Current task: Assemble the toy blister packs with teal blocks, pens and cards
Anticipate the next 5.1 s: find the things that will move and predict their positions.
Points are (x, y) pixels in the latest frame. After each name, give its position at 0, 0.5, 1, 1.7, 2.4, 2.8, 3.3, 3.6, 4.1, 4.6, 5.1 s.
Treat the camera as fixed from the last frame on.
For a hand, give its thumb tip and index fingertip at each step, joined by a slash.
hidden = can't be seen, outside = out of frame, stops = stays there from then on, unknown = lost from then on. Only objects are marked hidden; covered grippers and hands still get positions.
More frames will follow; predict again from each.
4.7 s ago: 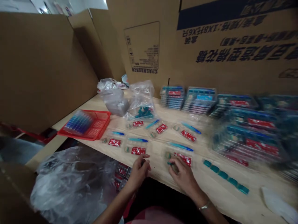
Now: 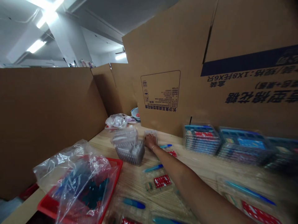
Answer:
clear blister tray for teal blocks: (151, 135) (152, 135) (155, 136) hidden hidden outside hidden hidden hidden hidden hidden

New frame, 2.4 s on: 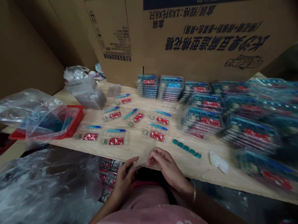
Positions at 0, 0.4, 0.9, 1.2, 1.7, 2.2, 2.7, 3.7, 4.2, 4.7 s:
clear blister tray for teal blocks: (143, 161) (142, 155) (143, 153) (143, 153) (143, 153) (151, 157) stops
teal block: hidden hidden hidden (145, 168) (154, 161) (155, 156) hidden hidden hidden (155, 156)
teal block: hidden hidden hidden hidden hidden hidden hidden hidden (140, 158) (156, 146)
left hand: (138, 165)/(139, 159) (132, 168)/(135, 171) (138, 157)/(143, 160) (145, 166)/(146, 165) (149, 162)/(149, 162) (146, 153)/(146, 154) (137, 147)/(148, 152) (144, 154)/(148, 155) (143, 157)/(142, 155) (141, 153)/(137, 155)
right hand: (150, 154)/(151, 160) (145, 159)/(143, 156) (144, 168)/(141, 168) (148, 167)/(148, 170) (157, 163)/(155, 162) (156, 157)/(153, 156) (145, 161)/(141, 161) (145, 159)/(142, 160) (141, 158)/(143, 157) (153, 151)/(156, 150)

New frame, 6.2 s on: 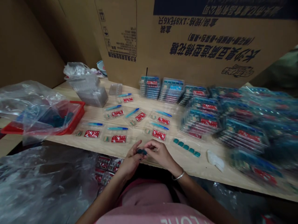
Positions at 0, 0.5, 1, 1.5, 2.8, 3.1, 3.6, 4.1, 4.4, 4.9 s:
teal block: (143, 152) (139, 149) (137, 148) (150, 144) hidden (147, 151) stops
teal block: hidden hidden hidden hidden (140, 153) (139, 163) (143, 152) (143, 150) (142, 149) (142, 147)
left hand: (144, 155)/(142, 140) (143, 153)/(140, 141) (139, 147)/(139, 147) (140, 148)/(137, 148) (143, 155)/(141, 153) (142, 164)/(141, 160) (138, 154)/(137, 153) (125, 146)/(134, 148) (125, 144)/(136, 146) (131, 152)/(139, 147)
right hand: (146, 150)/(143, 149) (143, 149)/(140, 150) (140, 147)/(140, 147) (148, 148)/(148, 147) (143, 156)/(143, 154) (144, 165)/(142, 165) (144, 156)/(143, 156) (144, 152)/(142, 151) (139, 158)/(136, 157) (141, 161)/(140, 161)

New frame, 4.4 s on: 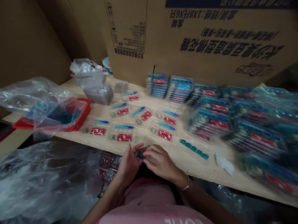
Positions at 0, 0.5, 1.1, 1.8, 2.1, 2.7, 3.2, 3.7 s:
clear blister tray for teal blocks: (155, 153) (155, 153) (155, 153) (150, 151) (150, 151) (153, 149) (159, 158) (159, 162)
teal block: (140, 155) (143, 158) (144, 165) (145, 144) (145, 145) hidden hidden hidden
left hand: (132, 144)/(143, 145) (139, 152)/(145, 147) (145, 166)/(142, 157) (141, 154)/(144, 152) (142, 153)/(144, 152) (149, 154)/(152, 147) (148, 161)/(150, 151) (148, 168)/(154, 157)
right hand: (146, 158)/(143, 157) (147, 161)/(147, 161) (147, 169)/(146, 167) (145, 147)/(143, 145) (145, 147)/(142, 143) (155, 163)/(151, 149) (154, 166)/(151, 153) (159, 169)/(152, 160)

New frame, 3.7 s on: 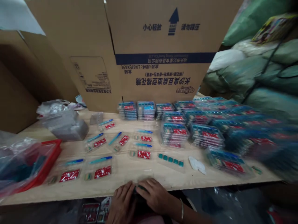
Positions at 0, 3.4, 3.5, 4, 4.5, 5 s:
clear plastic bag of teal blocks: (14, 163) outside outside outside (41, 156) (106, 155)
clear blister tray for teal blocks: (136, 189) (130, 129) stops
left hand: (133, 202)/(135, 185) outside outside outside unknown

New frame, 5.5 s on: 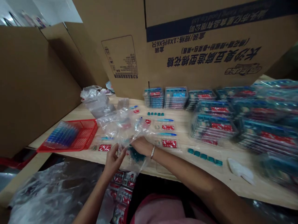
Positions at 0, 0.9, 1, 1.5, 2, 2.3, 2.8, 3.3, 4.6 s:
clear plastic bag of teal blocks: (127, 136) (116, 135) stops
handful of teal blocks: hidden (126, 169) (124, 169) hidden hidden hidden (132, 151) (127, 157) (123, 151)
left hand: (126, 148)/(125, 150) (128, 163)/(129, 163) (127, 161)/(128, 162) (131, 163)/(133, 160) (131, 162)/(133, 156) (131, 156)/(131, 152) (132, 148)/(133, 151) (130, 151)/(129, 151) (127, 148)/(127, 147)
right hand: (132, 144)/(132, 145) (135, 151)/(133, 153) (133, 151)/(130, 153) (136, 143)/(134, 145) (135, 150)/(133, 150) (134, 152)/(131, 152) (139, 152)/(134, 153) (137, 144)/(133, 141) (139, 144)/(136, 147)

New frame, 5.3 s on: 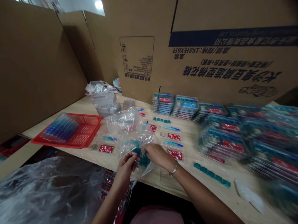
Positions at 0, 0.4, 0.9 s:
left hand: (137, 154)/(136, 156) (138, 154)/(136, 154) (140, 151)/(137, 149)
right hand: (148, 152)/(145, 156) (147, 151)/(144, 155) (141, 152)/(136, 148)

